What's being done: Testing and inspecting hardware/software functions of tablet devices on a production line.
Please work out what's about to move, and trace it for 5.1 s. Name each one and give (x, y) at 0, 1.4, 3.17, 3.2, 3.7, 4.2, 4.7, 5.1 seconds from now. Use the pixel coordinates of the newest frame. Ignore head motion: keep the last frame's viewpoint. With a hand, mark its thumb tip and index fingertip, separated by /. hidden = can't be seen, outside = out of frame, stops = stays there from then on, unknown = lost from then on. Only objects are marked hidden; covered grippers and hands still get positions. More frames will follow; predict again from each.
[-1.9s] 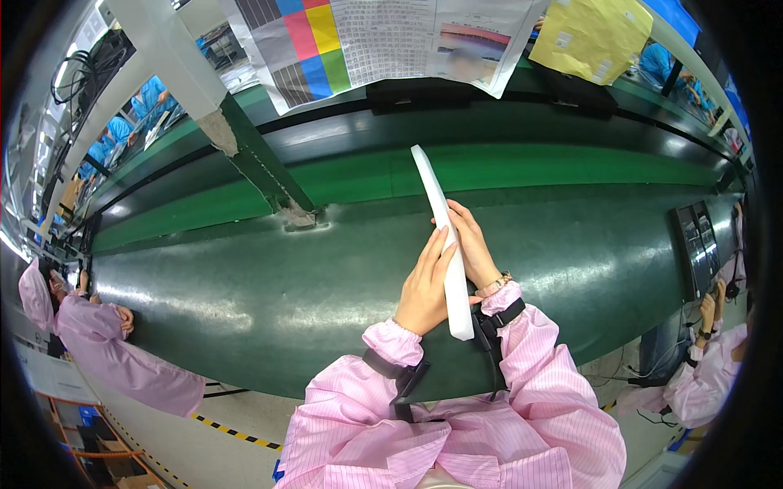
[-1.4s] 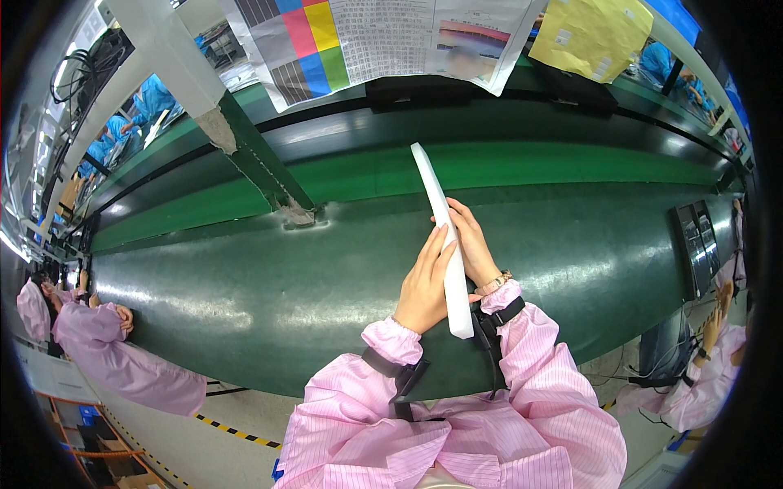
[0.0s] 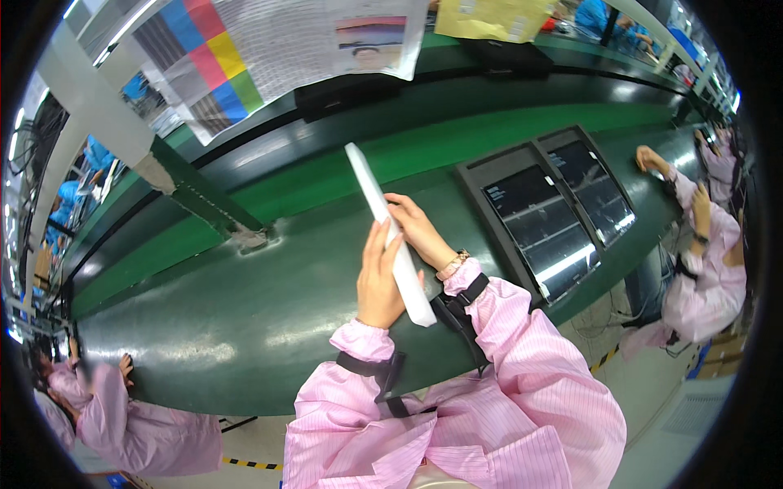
white foam strip: (389, 232) (297, 248) (310, 257) (308, 257) (334, 251) (446, 221) (456, 237) (458, 234)
dark foam tray: (553, 210) (453, 241) stops
black tablet: (541, 232) (411, 260) (399, 273) stops
black tablet: (592, 189) (500, 233) (498, 224) stops
left hand: (417, 270)/(399, 235) (315, 265)/(301, 251) (320, 272)/(313, 251) (320, 273)/(313, 252) (348, 280)/(347, 253) (330, 306)/(294, 281) (376, 321)/(331, 291) (380, 321)/(332, 291)
right hand: (391, 207)/(385, 199) (359, 295)/(366, 269) (429, 247)/(407, 226) (429, 248)/(407, 227) (378, 337)/(371, 315) (493, 303)/(482, 292) (498, 312)/(490, 310) (499, 308)/(490, 304)

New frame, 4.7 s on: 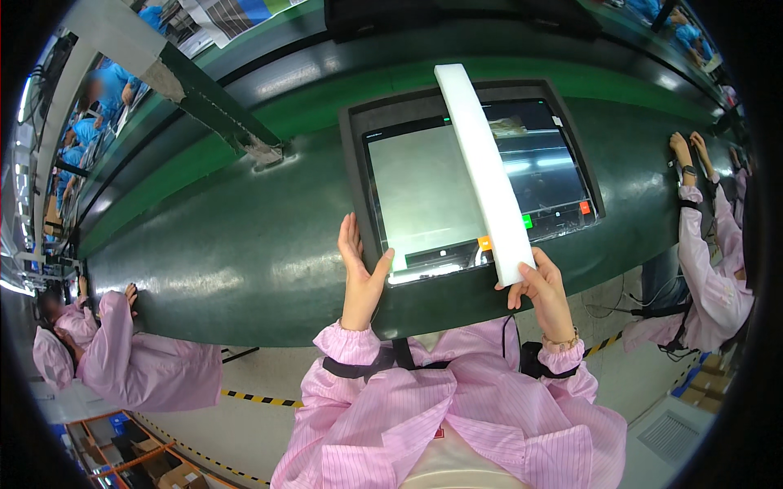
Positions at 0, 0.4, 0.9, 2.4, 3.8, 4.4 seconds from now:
white foam strip: (488, 171) (491, 169) (579, 148) (577, 117) (524, 123) (526, 123)
left hand: (392, 252)/(346, 214) (396, 252)/(348, 214) (512, 279)/(516, 226) (359, 200)/(339, 168) (331, 186)/(324, 159) (332, 189)/(317, 162)
right hand: (523, 261)/(514, 257) (524, 257)/(515, 251) (621, 230)/(614, 216) (609, 185)/(601, 177) (510, 203)/(501, 188) (494, 169)/(480, 134)

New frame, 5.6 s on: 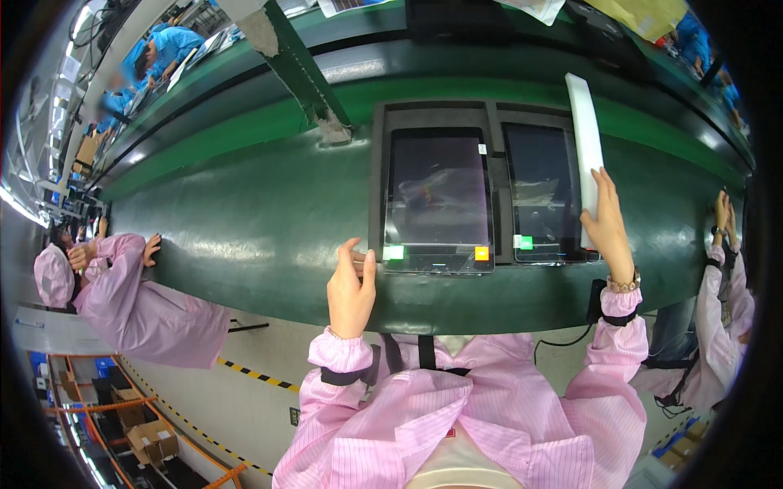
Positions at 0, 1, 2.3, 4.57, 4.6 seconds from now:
white foam strip: (590, 156) (610, 191) (622, 199) stops
black tablet: (438, 198) (451, 190) (453, 216) (464, 141) (463, 140)
left hand: (370, 256)/(358, 242) (411, 204)/(414, 202) (402, 278)/(416, 262) (383, 129)/(394, 146) (383, 131)/(394, 147)
right hand: (588, 211)/(594, 171) (626, 254)/(638, 221) (528, 136)/(508, 133) (576, 94)/(561, 96) (576, 95)/(562, 97)

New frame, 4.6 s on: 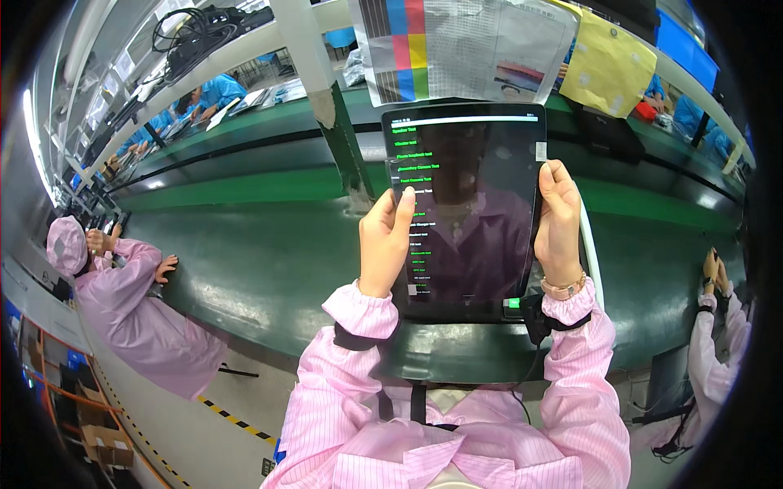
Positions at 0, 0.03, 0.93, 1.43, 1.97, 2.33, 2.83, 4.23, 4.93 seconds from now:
black tablet: (466, 208) (465, 207) (461, 191) (444, 181) (444, 179) (444, 179) (444, 179) (432, 219) (452, 262)
left hand: (409, 191)/(414, 207) (408, 193)/(414, 207) (411, 291)/(411, 282) (402, 283)/(404, 271) (403, 281)/(405, 272) (402, 283)/(405, 273) (401, 285)/(402, 274) (361, 261)/(386, 247) (388, 279)/(408, 279)
right hand: (547, 167)/(537, 170) (547, 168)/(537, 171) (559, 170)/(549, 161) (546, 150)/(533, 149) (546, 149)/(530, 144) (546, 149)/(532, 146) (547, 150)/(534, 148) (520, 187)/(505, 187) (599, 190)/(575, 168)

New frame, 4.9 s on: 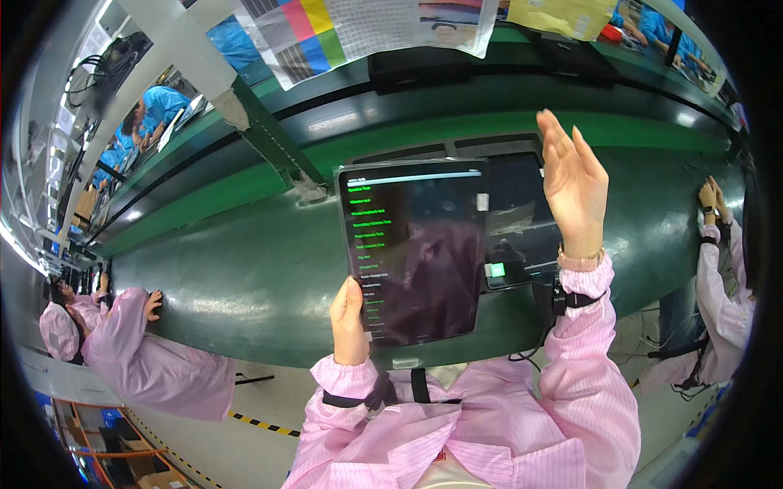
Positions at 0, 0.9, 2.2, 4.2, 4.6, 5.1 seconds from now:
black tablet: (414, 251) (410, 221) (401, 240) stops
black tablet: (517, 220) (517, 220) (503, 208) (351, 99) (355, 84) (364, 128)
left hand: (350, 281)/(373, 274) (354, 214)/(373, 212) (421, 239)/(455, 222) (349, 210)/(352, 189) (346, 191)/(351, 174) (327, 191)/(328, 162)
right hand: (577, 134)/(544, 111) (555, 277)/(532, 289) (535, 276)/(520, 265) (436, 25)/(418, 29) (432, 14)/(419, 18) (454, 58)/(441, 62)

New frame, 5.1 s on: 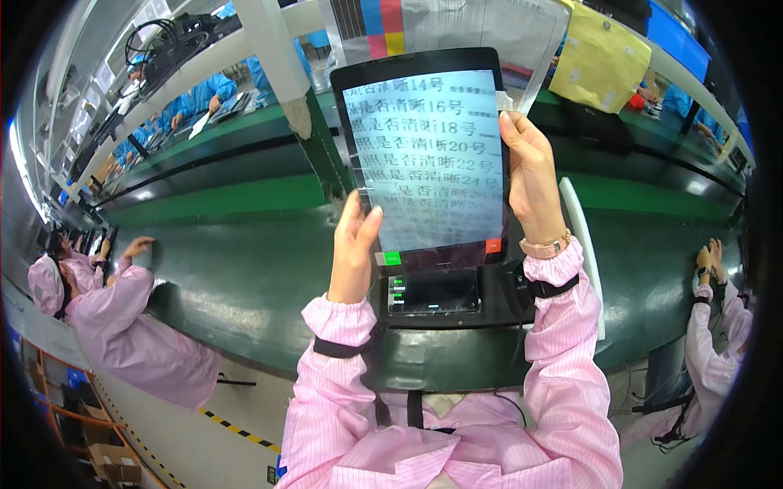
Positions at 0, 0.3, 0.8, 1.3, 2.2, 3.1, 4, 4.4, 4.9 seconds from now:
white foam strip: (589, 251) (589, 251) (589, 251) (589, 251) (589, 251) (589, 251) (589, 251) (608, 253) (590, 253)
dark foam tray: (489, 287) (489, 287) (489, 287) (489, 287) (489, 287) (489, 287) (489, 287) (489, 287) (503, 250)
black tablet: (429, 160) (439, 200) (448, 205) (446, 210) (437, 211) (437, 218) (524, 264) (535, 251) (533, 250)
left hand: (379, 208)/(381, 184) (390, 206)/(391, 185) (383, 242)/(352, 191) (401, 329)/(360, 258) (398, 325)/(348, 263) (366, 309)/(344, 259) (470, 276)/(483, 269) (498, 260)/(506, 256) (489, 342)/(512, 306)
right hand: (504, 116)/(491, 117) (523, 156)/(512, 161) (539, 171)/(529, 175) (554, 179)/(532, 160) (554, 178)/(527, 152) (545, 180)/(525, 179) (588, 279)/(601, 254) (586, 307)/(598, 280) (593, 309)/(602, 281)

